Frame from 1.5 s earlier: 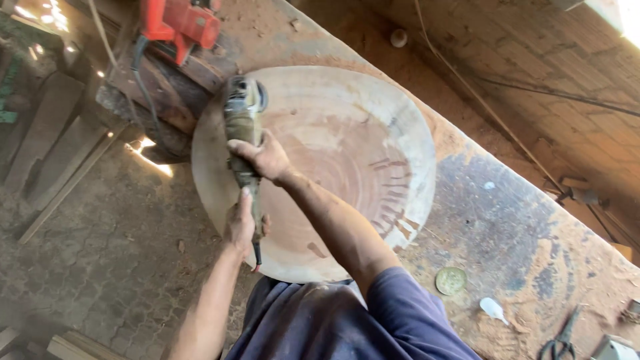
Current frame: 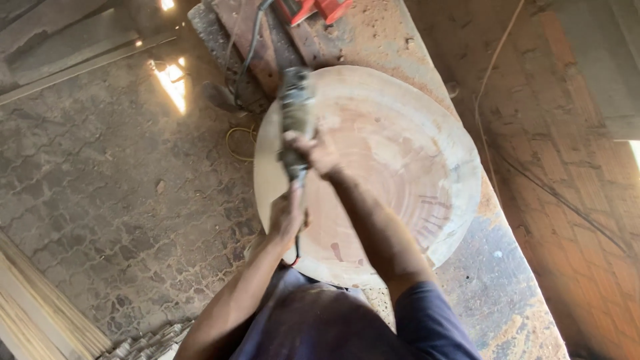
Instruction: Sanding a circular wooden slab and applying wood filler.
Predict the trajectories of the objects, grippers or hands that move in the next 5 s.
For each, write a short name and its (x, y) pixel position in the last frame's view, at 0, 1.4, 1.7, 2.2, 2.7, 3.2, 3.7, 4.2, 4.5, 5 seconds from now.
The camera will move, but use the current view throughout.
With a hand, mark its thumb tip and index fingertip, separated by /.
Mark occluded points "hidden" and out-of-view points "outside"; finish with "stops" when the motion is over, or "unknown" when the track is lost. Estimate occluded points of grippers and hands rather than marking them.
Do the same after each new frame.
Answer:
angle grinder with sanding pad: (296, 130) (336, 139) (322, 141) (504, 205) (354, 169) (354, 169) (300, 182) (467, 191) (487, 195) (310, 175)
left hand: (297, 181)/(305, 205) (323, 189)/(324, 216) (310, 190)/(316, 220) (467, 238)/(442, 249) (341, 216)/(337, 244) (340, 221)/(338, 243) (296, 235)/(314, 265) (440, 229)/(421, 250) (451, 234)/(428, 253) (301, 230)/(310, 255)
right hand: (285, 138)/(290, 125) (318, 143)/(322, 137) (307, 148)/(316, 142) (496, 200)/(485, 193) (336, 177)/(340, 170) (340, 179)/(346, 173) (292, 198)/(304, 188) (457, 188)/(452, 184) (481, 195)/(473, 193) (295, 189)/(305, 179)

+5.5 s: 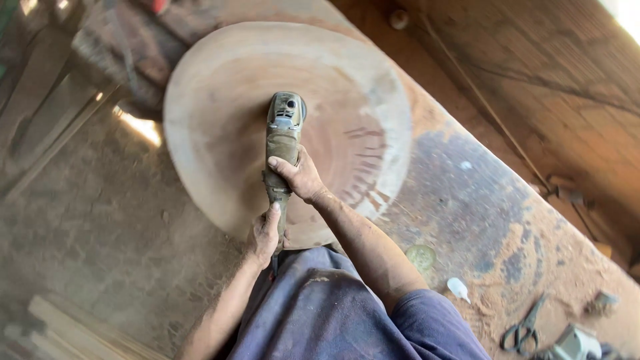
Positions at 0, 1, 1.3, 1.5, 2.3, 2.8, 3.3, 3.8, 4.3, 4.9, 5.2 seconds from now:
angle grinder with sanding pad: (282, 150) (172, 195) (149, 210) (168, 201) (282, 140) (295, 149) (133, 227) (264, 190) (404, 159) (200, 211) (210, 219)
left hand: (275, 204)/(287, 235) (218, 234)/(238, 252) (210, 246)/(233, 273) (231, 234)/(248, 265) (294, 193)/(301, 220) (318, 195)/(320, 219) (188, 266)/(218, 278) (270, 241)/(286, 270) (381, 205)/(372, 230) (221, 255)/(242, 281) (227, 264)/(254, 292)
right hand: (259, 160)/(272, 154) (185, 202)/(196, 192) (181, 214)/(195, 206) (196, 196)/(210, 189) (274, 150)/(283, 146) (303, 152)/(307, 147) (154, 239)/(172, 223) (250, 201)/(265, 191) (389, 162)/(387, 157) (195, 224)/(208, 212) (202, 231)/(221, 215)

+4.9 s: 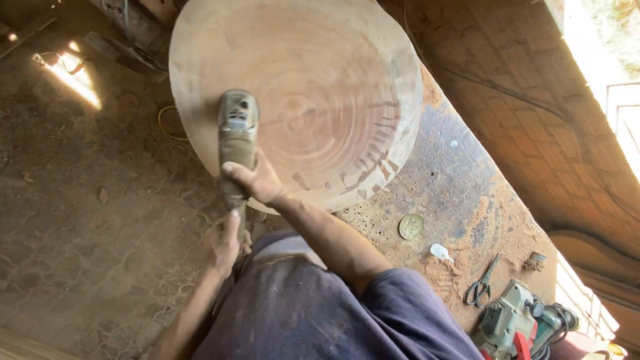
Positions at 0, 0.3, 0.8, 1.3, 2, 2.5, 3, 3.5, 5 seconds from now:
angle grinder with sanding pad: (237, 150) (233, 160) (399, 133) (324, 128) (195, 126) (300, 110) (330, 142) (287, 92) (287, 92)
small white glue bottle: (440, 252) (440, 252) (440, 252) (440, 252) (440, 252) (440, 252) (476, 312) (431, 227) (397, 118)
left hand: (236, 204)/(251, 234) (239, 215)/(260, 247) (376, 180)/(370, 208) (310, 179)/(311, 206) (178, 136)/(215, 120) (334, 138)/(328, 116) (360, 178)/(346, 160) (441, 233)/(441, 227) (408, 119)/(400, 117)
right hand: (211, 167)/(222, 156) (219, 175)/(235, 163) (390, 136)/(393, 132) (320, 134)/(323, 128) (226, 174)/(233, 133) (413, 279)/(416, 274) (468, 302)/(488, 308) (429, 228)/(439, 221) (445, 263)/(452, 273)

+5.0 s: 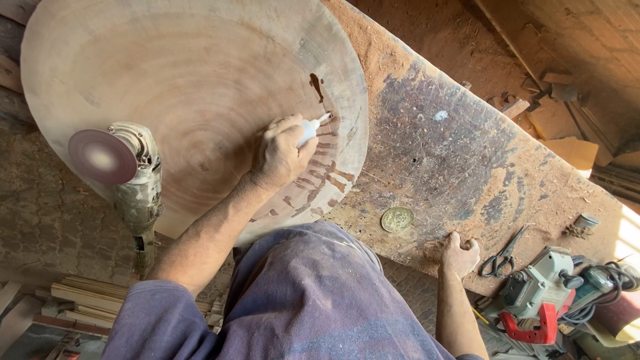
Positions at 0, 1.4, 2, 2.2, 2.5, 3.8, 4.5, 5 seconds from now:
small white glue bottle: (308, 130) (300, 138) (285, 140) (272, 146) (262, 142) (270, 154) (273, 153) (265, 147)
small round yellowish sanding disc: (397, 220) (397, 220) hidden hidden hidden hidden (398, 202) (389, 150)
left hand: (314, 137)/(302, 139) (294, 146)/(287, 146) (280, 137)/(272, 131) (265, 131)/(258, 125) (266, 125)/(254, 117) (289, 175)/(283, 165) (303, 174)/(296, 163) (282, 145)/(275, 134)
right hand: (453, 232)/(465, 239) (468, 230)/(465, 231) (341, 118)/(346, 100) (305, 115)/(340, 71) (282, 111)/(292, 58) (392, 152)/(390, 149) (387, 212)/(412, 194) (378, 145)/(389, 133)

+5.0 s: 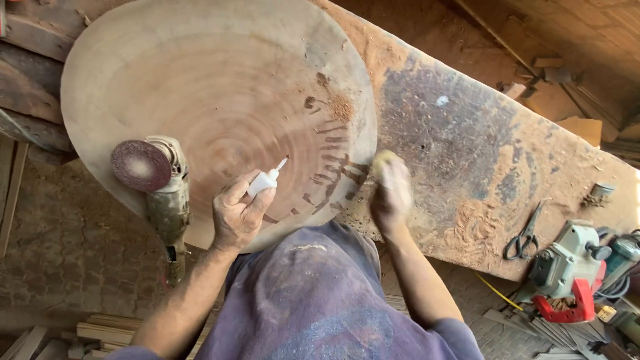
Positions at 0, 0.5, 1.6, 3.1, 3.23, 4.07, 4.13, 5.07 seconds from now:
small white glue bottle: (263, 183) (247, 154) (280, 115) (350, 150) (360, 144) (322, 142) (307, 137) (258, 136)
small round yellowish sanding disc: (384, 165) (354, 152) hidden (346, 189) (344, 189) (350, 185) (351, 177) hidden
left hand: (271, 188)/(262, 179) (254, 161)/(245, 153) (292, 121)/(282, 102) (359, 153)/(345, 153) (370, 148)/(353, 151) (329, 146)/(320, 146) (314, 140)/(306, 139) (268, 140)/(257, 126)
right hand: (368, 166)/(375, 154) (338, 151)/(327, 132) (327, 114)/(315, 88) (356, 189)/(356, 172) (357, 190)/(355, 172) (355, 187)/(354, 170) (353, 178)/(353, 160) unknown

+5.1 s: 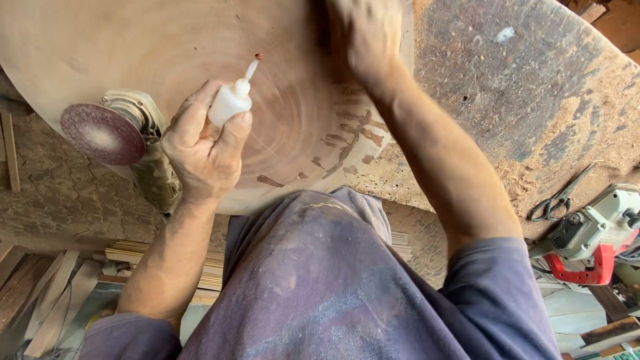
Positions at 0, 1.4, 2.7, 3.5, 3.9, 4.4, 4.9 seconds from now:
small white glue bottle: (230, 102) (232, 275) (255, 278) (244, 254) (218, 205) (230, 153) (230, 145)
left hand: (243, 109)/(228, 87) (243, 276)/(230, 268) (264, 283)/(255, 270) (255, 252)/(238, 244) (233, 202)/(211, 194) (240, 150)/(229, 153) (238, 143)/(231, 158)

